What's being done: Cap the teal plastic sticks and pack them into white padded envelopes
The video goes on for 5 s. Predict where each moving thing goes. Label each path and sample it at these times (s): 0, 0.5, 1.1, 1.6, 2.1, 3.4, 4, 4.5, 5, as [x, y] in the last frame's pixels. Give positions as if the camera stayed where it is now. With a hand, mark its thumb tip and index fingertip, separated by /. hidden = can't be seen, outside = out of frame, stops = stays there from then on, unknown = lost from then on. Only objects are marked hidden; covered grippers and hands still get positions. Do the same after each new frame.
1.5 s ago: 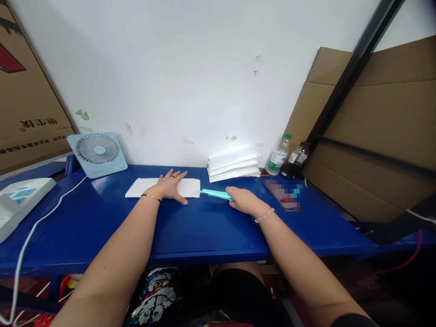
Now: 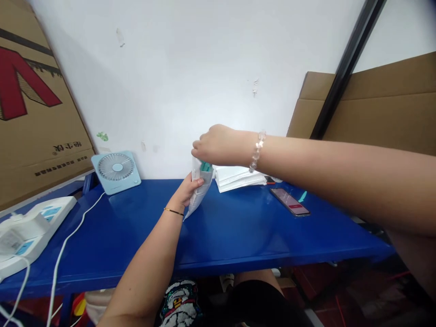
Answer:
white padded envelope: [198, 186] [184, 188] [173, 198] [175, 182] [179, 184] [217, 174] stops
white padded envelope: [237, 171] [237, 171] [237, 171] [237, 171] [237, 168] [220, 195] [213, 189] hidden hidden
bunch of teal plastic sticks: hidden hidden hidden hidden hidden hidden [238, 200] [229, 203] [217, 206]
left hand: [204, 181]/[208, 171] [190, 175]/[201, 170] [200, 178]/[207, 179] [180, 185]/[179, 182] [186, 179]/[178, 176] [197, 201]/[207, 180] [188, 188]/[202, 167] unknown
right hand: [204, 157]/[204, 159] [199, 159]/[189, 145] [197, 164]/[197, 161] [197, 179]/[197, 179] [251, 161]/[260, 157] [248, 186]/[248, 189] [234, 214]/[228, 192] [230, 209]/[229, 202] [224, 212]/[218, 200]

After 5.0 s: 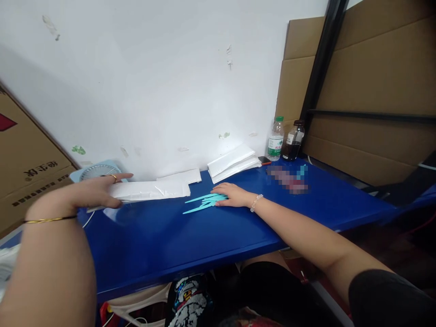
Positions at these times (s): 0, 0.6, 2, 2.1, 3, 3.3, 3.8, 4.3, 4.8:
bunch of teal plastic sticks: [206, 202] [211, 204] [220, 209] stops
right hand: [217, 206]/[210, 193] [220, 193]/[217, 189] [227, 196]/[227, 194] [227, 197]/[228, 196] [234, 197]/[234, 195] [236, 188]/[238, 187] [240, 199]/[240, 198] [238, 189]/[239, 189] [236, 204]/[236, 200]

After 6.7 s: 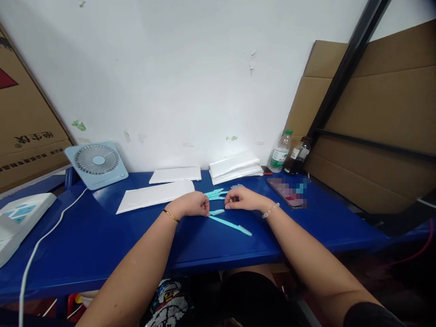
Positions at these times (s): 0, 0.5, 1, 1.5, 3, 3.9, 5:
left hand: [208, 216]/[206, 215] [214, 205]/[214, 198] [216, 199]/[213, 200] [207, 188]/[207, 192] [209, 187]/[208, 187] [211, 202]/[209, 201] [212, 192]/[212, 194]
right hand: [227, 208]/[228, 207] [239, 185]/[239, 189] [235, 189]/[234, 194] [241, 181]/[240, 184] [235, 183]/[235, 184] [243, 195]/[245, 196] [238, 186]/[238, 187]

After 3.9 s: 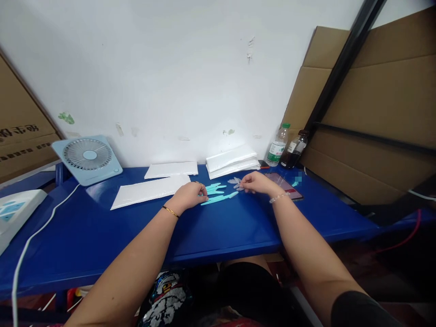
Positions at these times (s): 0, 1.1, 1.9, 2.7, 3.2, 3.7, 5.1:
left hand: [207, 197]/[205, 196] [208, 187]/[208, 189] [211, 188]/[211, 188] [205, 195]/[205, 194] [209, 188]/[207, 189] [209, 187]/[206, 188] [202, 190]/[200, 194]
right hand: [240, 189]/[241, 190] [234, 180]/[234, 180] [233, 176]/[234, 178] [242, 186]/[242, 187] [235, 181]/[237, 178] [233, 181]/[233, 178] [233, 185]/[233, 187]

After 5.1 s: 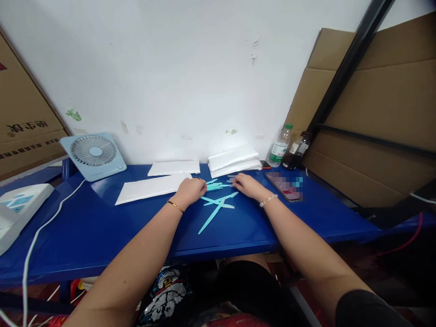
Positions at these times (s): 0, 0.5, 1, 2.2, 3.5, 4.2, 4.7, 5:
left hand: [204, 188]/[202, 193] [205, 186]/[204, 191] [210, 185]/[209, 189] [202, 186]/[202, 191] [209, 190]/[207, 192] [217, 196]/[213, 196] [218, 199]/[214, 198] [210, 189]/[208, 189]

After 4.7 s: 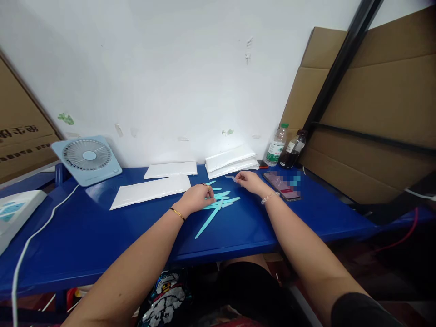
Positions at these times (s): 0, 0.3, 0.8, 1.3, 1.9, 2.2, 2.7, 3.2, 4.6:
small clear plastic caps: [232, 178] [232, 177] [226, 185] [228, 181] [231, 178] [231, 179] [225, 183] hidden [232, 186]
left hand: [216, 200]/[211, 199] [207, 191]/[206, 190] [206, 189]/[204, 190] [209, 190]/[207, 190] [208, 197]/[206, 199] [209, 198]/[206, 198] [205, 192]/[203, 196] [204, 190]/[201, 195] [204, 191]/[203, 190]
right hand: [238, 181]/[236, 182] [237, 181]/[237, 182] [228, 186]/[230, 188] [225, 188]/[224, 189] [238, 181]/[238, 183] [236, 184]/[236, 184] [227, 187]/[228, 187] [231, 190]/[230, 191] [236, 184]/[231, 185]

